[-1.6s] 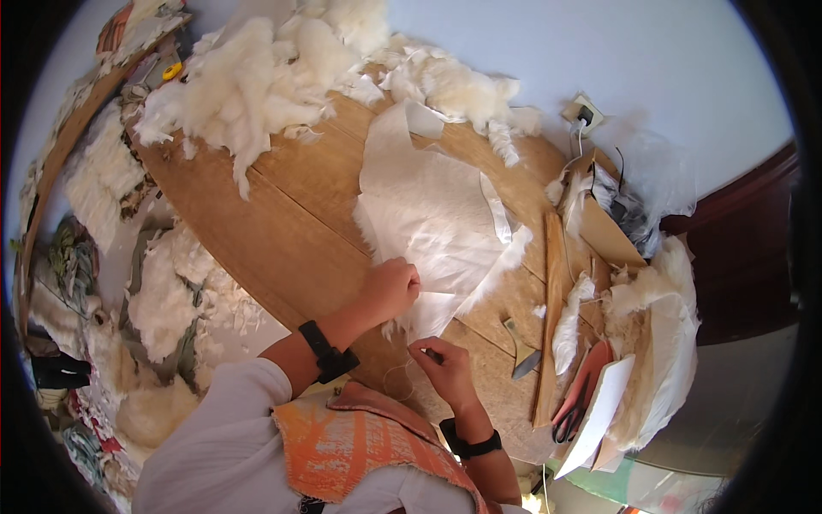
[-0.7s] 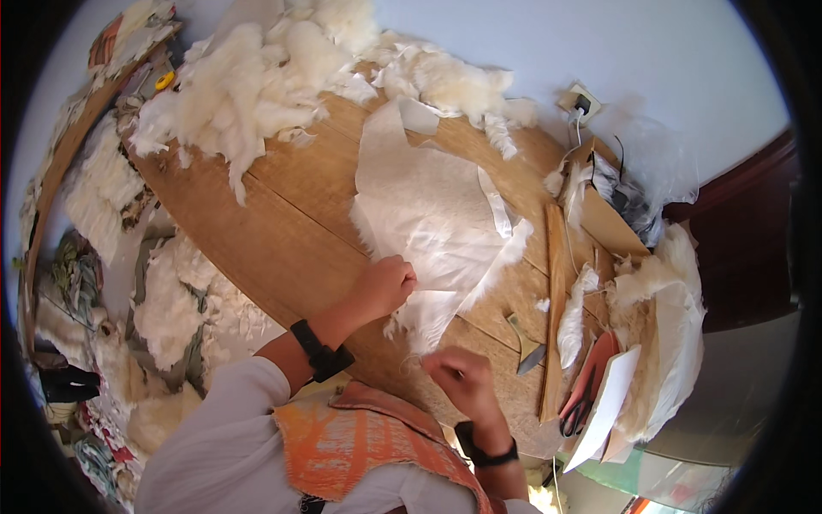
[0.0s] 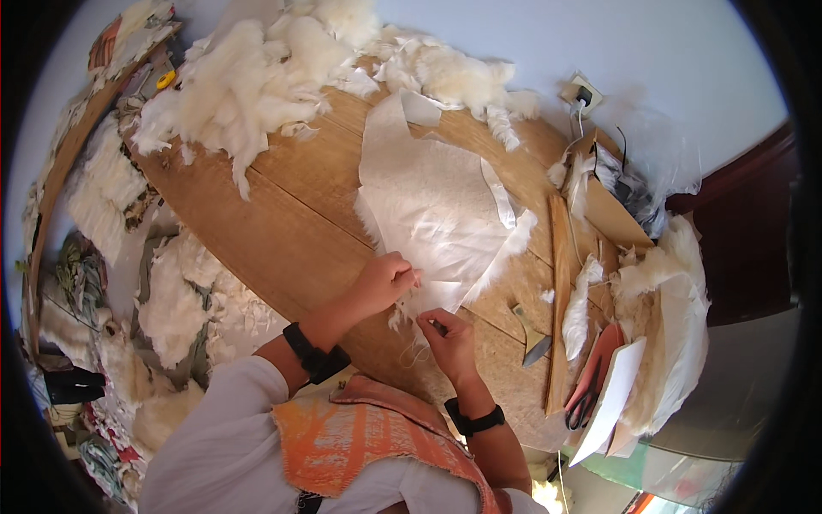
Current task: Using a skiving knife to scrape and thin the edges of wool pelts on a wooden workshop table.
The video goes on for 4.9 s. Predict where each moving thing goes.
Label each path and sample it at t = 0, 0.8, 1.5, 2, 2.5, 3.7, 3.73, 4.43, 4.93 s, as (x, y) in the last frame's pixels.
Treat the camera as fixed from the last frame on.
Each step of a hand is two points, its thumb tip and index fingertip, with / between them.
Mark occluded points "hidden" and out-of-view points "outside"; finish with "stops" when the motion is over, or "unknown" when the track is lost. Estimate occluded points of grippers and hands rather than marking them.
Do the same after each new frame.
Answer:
needle and thread: (417, 317) (428, 310) (468, 284) (488, 270) (412, 333) (425, 350) (429, 360) (484, 409) (495, 387)
left hand: (421, 273)/(415, 279) (399, 262)/(412, 271) (399, 310)/(411, 315) (418, 320)/(424, 327) (384, 250)/(407, 253) (412, 274)/(407, 272) (413, 273)/(408, 271) (415, 276)/(420, 277) (405, 285)/(412, 293)
right hand: (422, 321)/(421, 322) (432, 311)/(433, 310) (471, 287)/(473, 287) (493, 274)/(494, 274) (416, 340)/(416, 338) (430, 356)/(432, 353) (433, 366)/(435, 363) (481, 418)/(483, 412) (497, 384)/(498, 387)

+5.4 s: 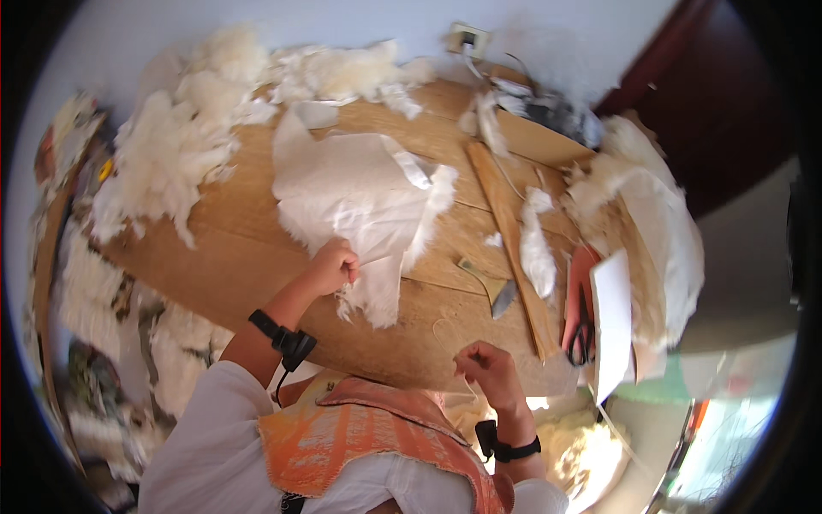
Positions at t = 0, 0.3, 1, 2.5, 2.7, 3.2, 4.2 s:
skiving knife with brass handle: (493, 288) (493, 288) (493, 288) (474, 274) (480, 282) (481, 275) (472, 217)
beige fabric pattern template: (326, 152) (326, 152) (326, 152) (308, 135) (319, 139) (355, 201) (361, 212)
large stitched white pelt: (370, 226) (396, 209) stops
needle and thread: (456, 360) (413, 361) outside hidden hidden hidden hidden
left hand: (351, 274)/(350, 277) (402, 357)/(410, 338) (368, 362)/(374, 355) (349, 160)/(347, 142) (358, 159)/(352, 147) (337, 278)/(344, 270) (383, 246)/(391, 211)
right hand: (458, 359)/(458, 361) (422, 366)/(415, 359) outside (484, 282)/(486, 267) (488, 283)/(490, 273) (485, 280)/(492, 270) (459, 216)/(458, 226)

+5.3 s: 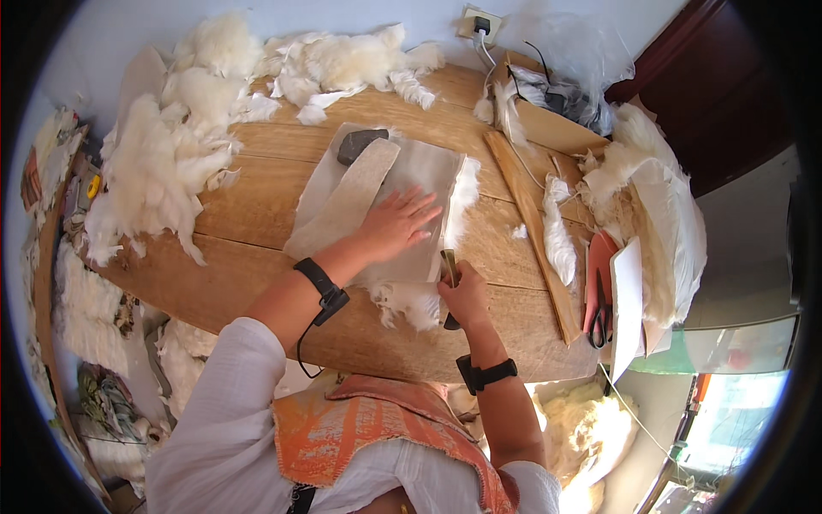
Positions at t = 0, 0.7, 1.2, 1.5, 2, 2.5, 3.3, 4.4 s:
skiving knife with brass handle: (452, 283) (435, 268) (418, 290) (416, 303) (412, 270) (474, 233) (434, 276) (399, 275)
narrow white pelt strip: (433, 306) (433, 306) (428, 310) (427, 306) (439, 282) (434, 356) stops
left hand: (422, 235)/(434, 208) (437, 295)/(438, 281) (425, 299)/(431, 286) (421, 313)/(428, 301) (432, 277)/(436, 263) (445, 269)/(445, 248) (420, 309)/(417, 297) (390, 318)/(393, 309)
right hand: (440, 282)/(450, 280) (437, 279)/(442, 262) (436, 319)/(435, 315) (437, 312)/(437, 310) (453, 299)/(456, 292) (450, 231)/(461, 225) (421, 283)/(408, 277) (396, 284)/(386, 282)

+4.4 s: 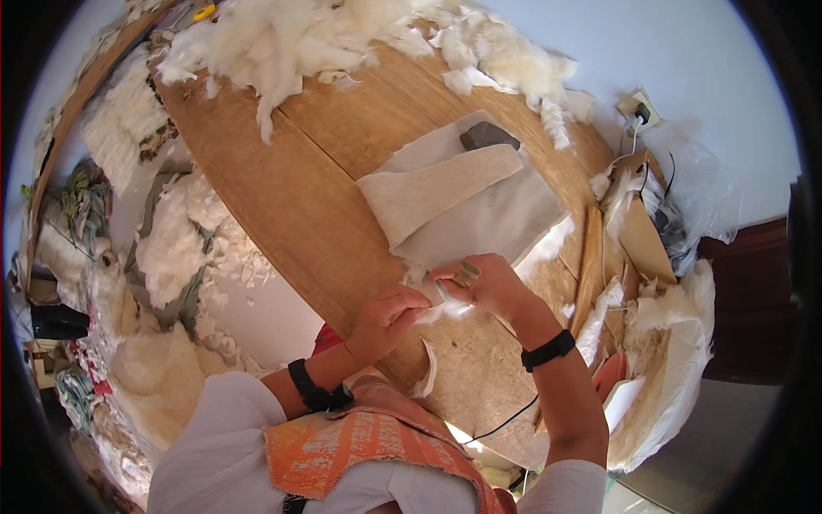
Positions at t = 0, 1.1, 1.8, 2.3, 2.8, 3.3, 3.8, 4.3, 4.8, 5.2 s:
skiving knife with brass handle: (455, 279) (563, 288) (569, 379) (494, 353) (502, 343) (498, 362) stops
beige fabric pattern template: (462, 197) (462, 197) (466, 199) (514, 162) stops
small white fur offcut: (443, 311) (438, 381) hidden hidden hidden hidden hidden hidden hidden hidden
long cream wool pelt: (266, 49) (266, 49) (266, 49) (266, 49) (266, 49) (266, 49) (291, 24) outside outside outside
fluffy cream pelt piece: hidden hidden hidden hidden hidden hidden hidden (303, 49) (332, 14) (286, 160)
left hand: (416, 312)/(426, 306) (438, 370)/(440, 367) (407, 183)/(405, 176) (426, 225)/(450, 209) (371, 333)/(397, 317) (301, 191)/(307, 172) outside outside (309, 13)/(306, 14) (298, 126)/(312, 125)
right hand: (443, 284)/(434, 276) (543, 273)/(529, 278) (561, 377)/(564, 377) (490, 350)/(504, 352) (500, 349)/(513, 344) (406, 309)/(404, 295) (366, 294)/(372, 285) (374, 302)/(378, 294) (372, 300)/(370, 294) (381, 324)/(392, 317)

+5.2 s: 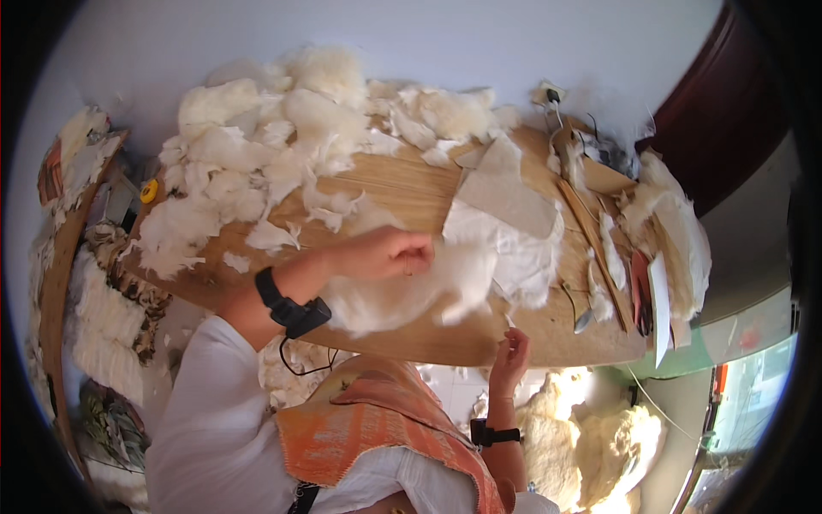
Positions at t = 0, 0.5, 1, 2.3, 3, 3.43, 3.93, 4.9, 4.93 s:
fluffy cream pelt piece: (411, 283) (421, 313) (426, 315) (521, 192) (515, 212) (518, 189) (422, 263) (407, 275) (407, 274)
left hand: (419, 254)/(427, 248) (389, 359)/(407, 345) (386, 360)/(387, 320) (436, 233)/(456, 228) (475, 193)/(468, 196) (469, 181)/(467, 173) (360, 241)/(363, 237) (356, 295)/(366, 284) (358, 287)/(366, 277)
right hand: (505, 344)/(508, 334) (463, 370)/(471, 359) (470, 367)/(484, 341) (503, 301)/(506, 279) (539, 247)/(539, 247) (557, 246)/(560, 242) (485, 338)/(486, 337) (456, 348)/(456, 340) (456, 348)/(457, 341)

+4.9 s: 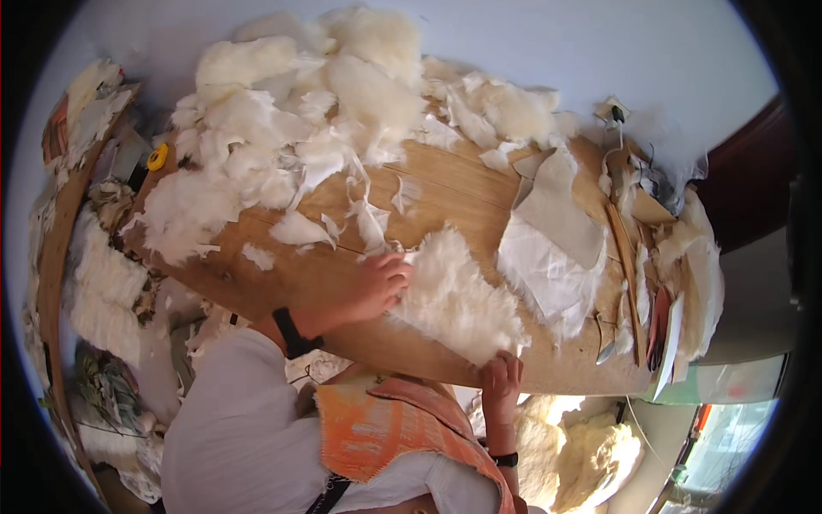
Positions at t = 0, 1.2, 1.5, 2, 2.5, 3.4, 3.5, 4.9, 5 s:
beige fabric pattern template: (560, 208) (560, 208) (560, 208) (560, 208) (559, 211) (540, 278) (540, 279) (550, 260) (549, 259)
fluffy cream pelt piece: (459, 297) (490, 325) (485, 324) (488, 321) (487, 321) (465, 332) (465, 332) (483, 340) (484, 338)
left hand: (399, 300)/(410, 291) (494, 264)/(495, 253) (490, 260)/(488, 245) (495, 242)/(482, 233) (531, 186)/(520, 190) (477, 391)/(490, 382) (479, 393)/(490, 385) (491, 323)/(507, 311) (495, 304)/(501, 287)
right hand: (489, 370)/(492, 364) (496, 353)/(498, 360) (534, 330)/(533, 334) (527, 318)/(525, 326) stops

